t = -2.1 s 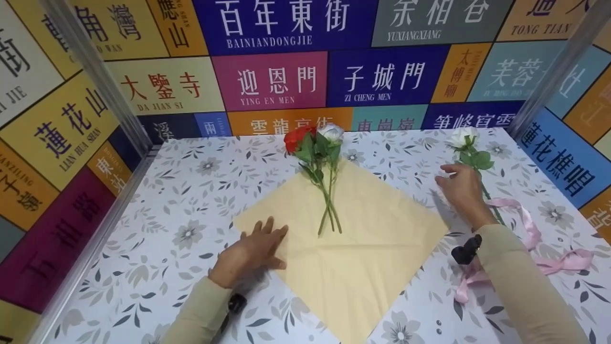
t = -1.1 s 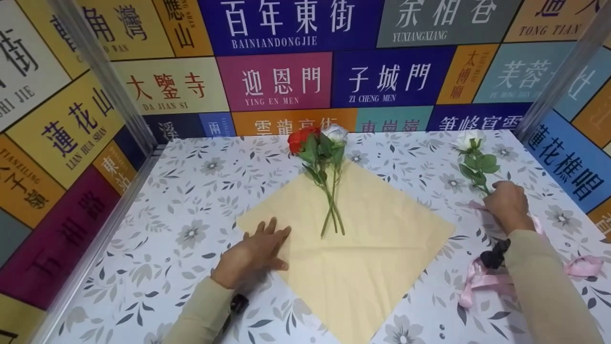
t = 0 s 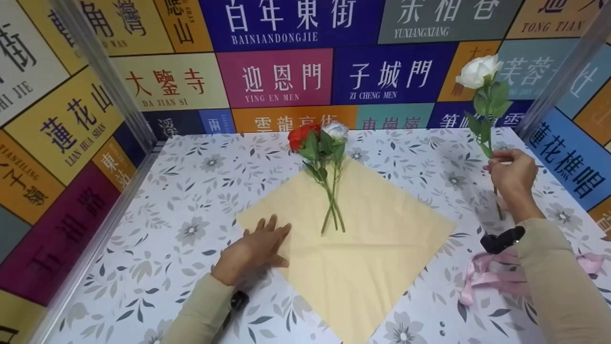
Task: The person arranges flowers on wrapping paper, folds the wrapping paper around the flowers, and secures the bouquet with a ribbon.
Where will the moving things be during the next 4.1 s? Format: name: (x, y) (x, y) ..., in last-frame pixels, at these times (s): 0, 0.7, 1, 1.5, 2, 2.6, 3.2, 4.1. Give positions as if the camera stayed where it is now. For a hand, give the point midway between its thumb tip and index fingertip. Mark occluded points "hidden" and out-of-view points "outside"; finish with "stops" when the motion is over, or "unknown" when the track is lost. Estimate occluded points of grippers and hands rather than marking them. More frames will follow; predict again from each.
white rose with leafy stem: (487, 132) (458, 115) (422, 121) (363, 143) (336, 158) (332, 165) (331, 166) (333, 158)
left hand: (295, 238) (295, 237) (295, 237) (295, 237) (295, 238) (295, 237) (295, 238) (301, 253)
right hand: (494, 155) (456, 142) (424, 146) (373, 159) (347, 166) (339, 175) (341, 175) (358, 208)

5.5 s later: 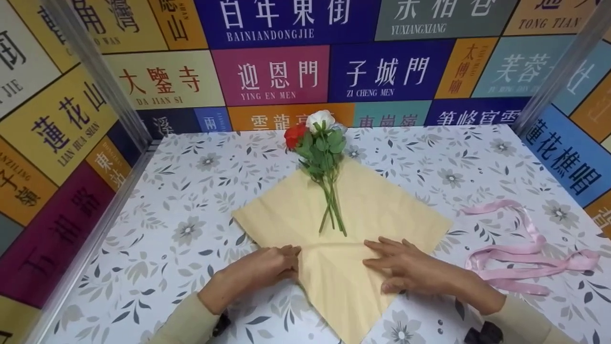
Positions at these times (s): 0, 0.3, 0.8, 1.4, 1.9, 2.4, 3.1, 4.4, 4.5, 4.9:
peach and green wrapping paper: (341, 237) (340, 235) (339, 215) (335, 205) stops
left hand: (303, 269) (303, 253) (298, 221) (292, 202) (290, 202) (294, 211) (291, 218) (291, 236) (290, 236) (290, 231)
right hand: (377, 271) (378, 266) (385, 231) (371, 179) (371, 193) (416, 228) (430, 227) (351, 240) unknown

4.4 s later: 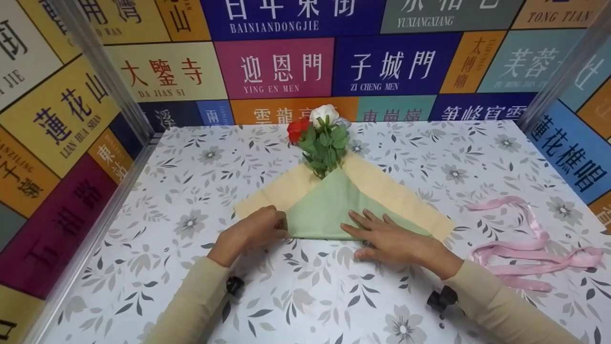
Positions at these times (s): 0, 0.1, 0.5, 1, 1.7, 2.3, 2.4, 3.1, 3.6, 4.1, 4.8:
left hand: (294, 230) (293, 230) (293, 225) (292, 227) (280, 228) (278, 229) (276, 230) (277, 230) (278, 230) (272, 231) (261, 229)

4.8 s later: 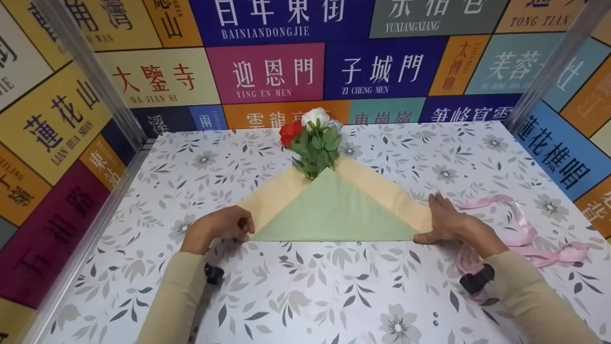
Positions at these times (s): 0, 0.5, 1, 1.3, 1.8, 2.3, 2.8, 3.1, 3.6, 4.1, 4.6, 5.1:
left hand: (255, 232) (256, 232) (259, 222) (242, 201) (246, 204) (245, 200) (250, 209) (255, 212) (264, 193) (276, 193) (278, 179) (296, 174)
right hand: (428, 213) (435, 212) (416, 209) (358, 206) (324, 207) (329, 203) (326, 206) (329, 205) (327, 205) (326, 207) (330, 205) (347, 181)

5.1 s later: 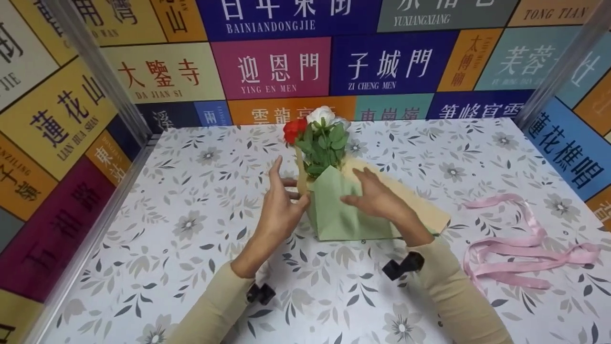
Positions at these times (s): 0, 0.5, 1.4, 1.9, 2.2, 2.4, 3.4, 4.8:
left hand: (301, 172) (340, 182) (328, 197) (325, 206) (325, 210) (324, 209) (323, 218) (304, 179)
right hand: (353, 179) (365, 151) (348, 187) (355, 202) (352, 205) (339, 201) (332, 213) (328, 208)

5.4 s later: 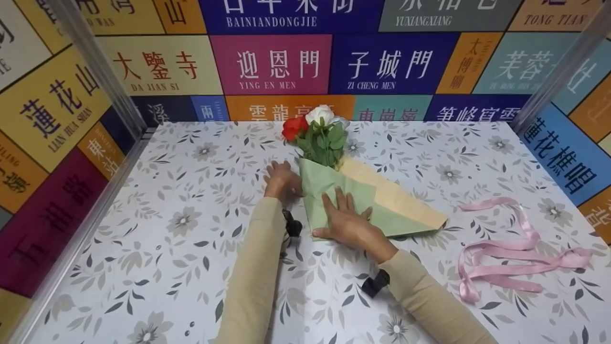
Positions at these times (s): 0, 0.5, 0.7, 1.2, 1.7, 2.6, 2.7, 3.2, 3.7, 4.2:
left hand: (300, 173) (295, 163) (294, 158) (301, 163) (309, 172) (310, 174) (310, 175) (313, 182) (313, 185) (318, 197)

